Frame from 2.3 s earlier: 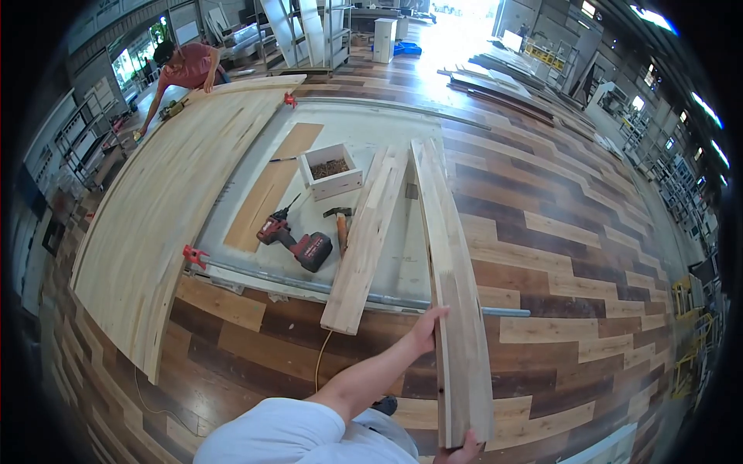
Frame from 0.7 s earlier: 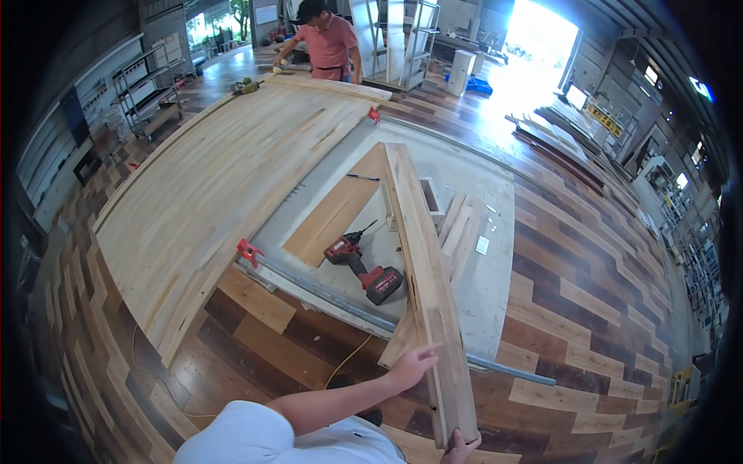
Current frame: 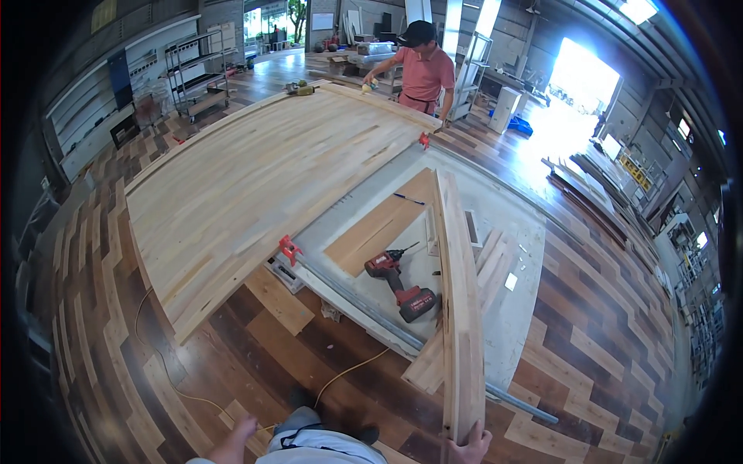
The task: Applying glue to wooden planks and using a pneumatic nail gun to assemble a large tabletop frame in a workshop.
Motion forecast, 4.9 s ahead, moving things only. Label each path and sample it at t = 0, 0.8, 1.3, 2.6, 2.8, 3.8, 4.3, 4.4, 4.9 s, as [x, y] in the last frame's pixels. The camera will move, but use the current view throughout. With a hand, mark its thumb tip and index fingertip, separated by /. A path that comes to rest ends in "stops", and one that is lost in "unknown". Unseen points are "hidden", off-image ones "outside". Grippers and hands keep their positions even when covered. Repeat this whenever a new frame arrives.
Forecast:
long light wooden plank: [462, 290] [400, 215] [369, 126] [378, 108] [369, 111] stops
long light wooden plank: [449, 292] [424, 178] stops
left hand: [259, 417]/[261, 419] [243, 298]/[246, 294] [296, 233]/[294, 223] [307, 231]/[304, 217] [299, 231]/[297, 217] [308, 229]/[304, 217] stops
right hand: [452, 442]/[481, 420] [421, 398]/[445, 383] [416, 227]/[430, 215] [443, 149]/[436, 143] [415, 156]/[423, 160] [351, 190]/[367, 184] [410, 172]/[419, 180] [425, 162]/[430, 172] [438, 151]/[441, 160]

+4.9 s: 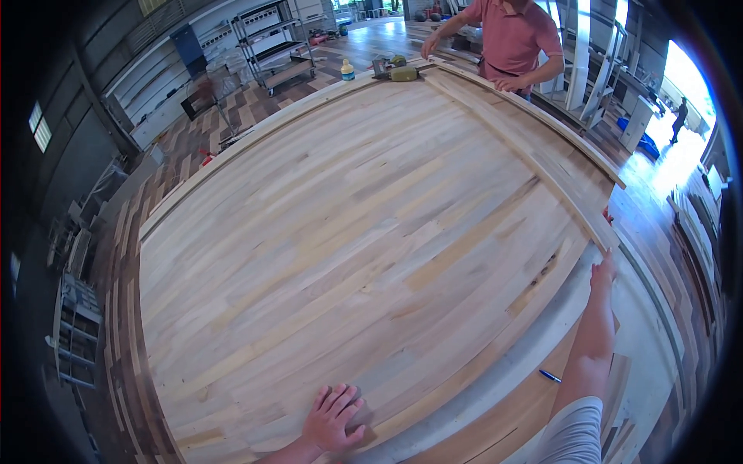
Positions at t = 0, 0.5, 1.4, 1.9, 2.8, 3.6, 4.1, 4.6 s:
long light wooden plank: [528, 157] [515, 149] [249, 406] [126, 447] [297, 330] [190, 329] stops
left hand: [363, 427]/[359, 404] [363, 430]/[360, 406] [321, 450]/[327, 435] outside [148, 426]/[150, 430] [153, 208]/[158, 208] [206, 168]/[208, 169] [289, 108]/[296, 105]
right hand: [610, 246]/[606, 254] [613, 252]/[607, 249] outside outside outside [165, 225]/[172, 219] [200, 139]/[207, 134] [280, 124]/[291, 123]

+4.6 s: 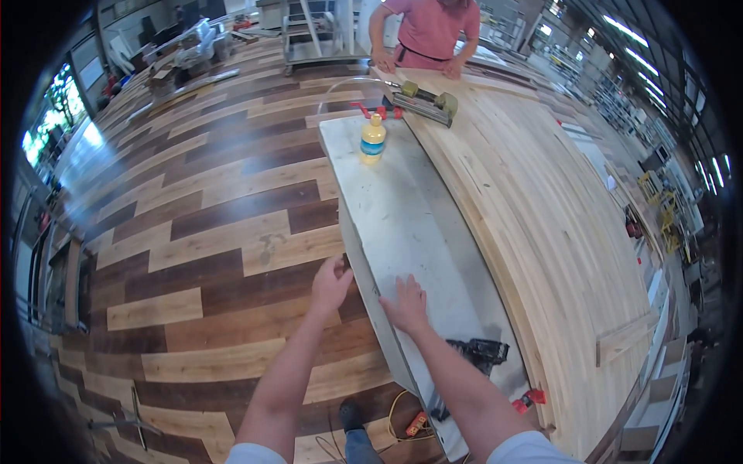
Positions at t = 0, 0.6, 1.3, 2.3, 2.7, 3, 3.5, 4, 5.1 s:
yellow glue bottle with blue label: [373, 140] [349, 141] [386, 257] outside [652, 435] [662, 396] [628, 355] [614, 352] [628, 337]
left hand: [352, 274]/[341, 259] [354, 154]/[341, 144] [365, 274]/[351, 233] outside [596, 453]/[595, 444] [587, 436]/[584, 429] [588, 435]/[584, 430] [590, 435]/[586, 430] [583, 442]/[582, 434]
right hand: [382, 303]/[400, 279] [364, 309]/[387, 279] [389, 325]/[409, 290] outside [640, 445]/[651, 428] [655, 406]/[664, 387] [631, 349]/[631, 339] [620, 343]/[617, 336] [632, 333]/[631, 327]

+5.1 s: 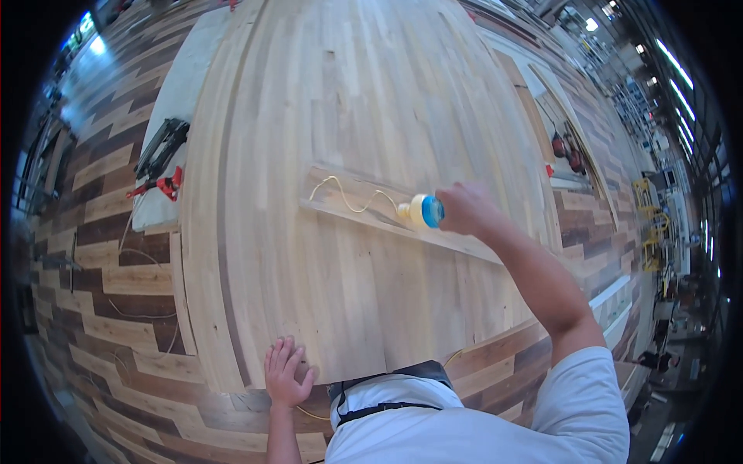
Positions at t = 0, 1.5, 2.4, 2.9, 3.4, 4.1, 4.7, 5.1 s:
yellow glue bottle with blue label: [423, 211] [569, 265] [591, 283] [594, 289] [592, 277] [577, 297] [600, 200] [575, 162]
left hand: [311, 372]/[303, 352] [450, 320]/[453, 299] [501, 301]/[507, 277] unknown
right hand: [449, 218]/[448, 207] [568, 279]/[570, 273] [591, 295]/[593, 289] [594, 301]/[597, 296] [593, 290]/[594, 285] [567, 307]/[565, 297] [595, 204]/[598, 198] [567, 162]/[575, 165]

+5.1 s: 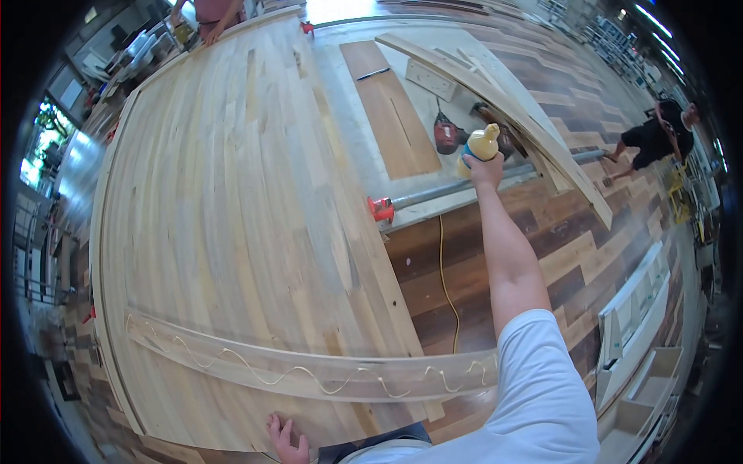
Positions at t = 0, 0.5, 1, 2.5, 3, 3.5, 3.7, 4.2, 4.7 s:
long light wooden plank: [313, 376] [313, 376] [313, 376] [317, 358] [332, 343] [326, 367] [339, 375] [340, 387] [301, 406]
left hand: [301, 436]/[289, 420] [325, 433]/[302, 415] [344, 462]/[327, 450] [274, 414]/[281, 397] [226, 401]/[231, 370] [179, 363]/[179, 331] [171, 370]/[169, 332] [164, 413]/[158, 372] [180, 439]/[170, 413]
right hand: [464, 156]/[487, 152] [478, 160]/[492, 156] [497, 323]/[499, 310] [511, 414]/[517, 367] [529, 441]/[536, 377] outside/[565, 402] outside/[565, 417] [549, 438]/[541, 391] [553, 391]/[539, 368]

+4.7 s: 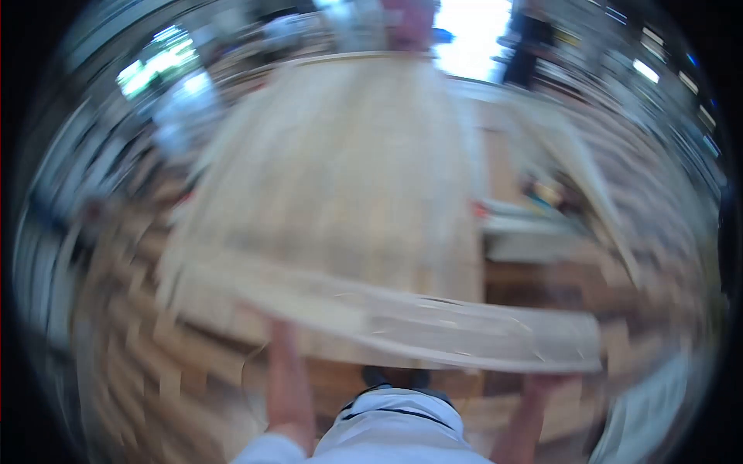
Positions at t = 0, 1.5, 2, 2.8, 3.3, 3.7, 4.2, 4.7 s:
long light wooden plank: [377, 321] [416, 299] [435, 314] [587, 202] [694, 174] [591, 73] [374, 275] [315, 320]
left hand: [237, 306]/[251, 280] [254, 282]/[271, 258] unknown
right hand: [575, 370]/[568, 335] [600, 352]/[594, 315] [463, 360]/[468, 318] [701, 270]/[689, 218] unknown

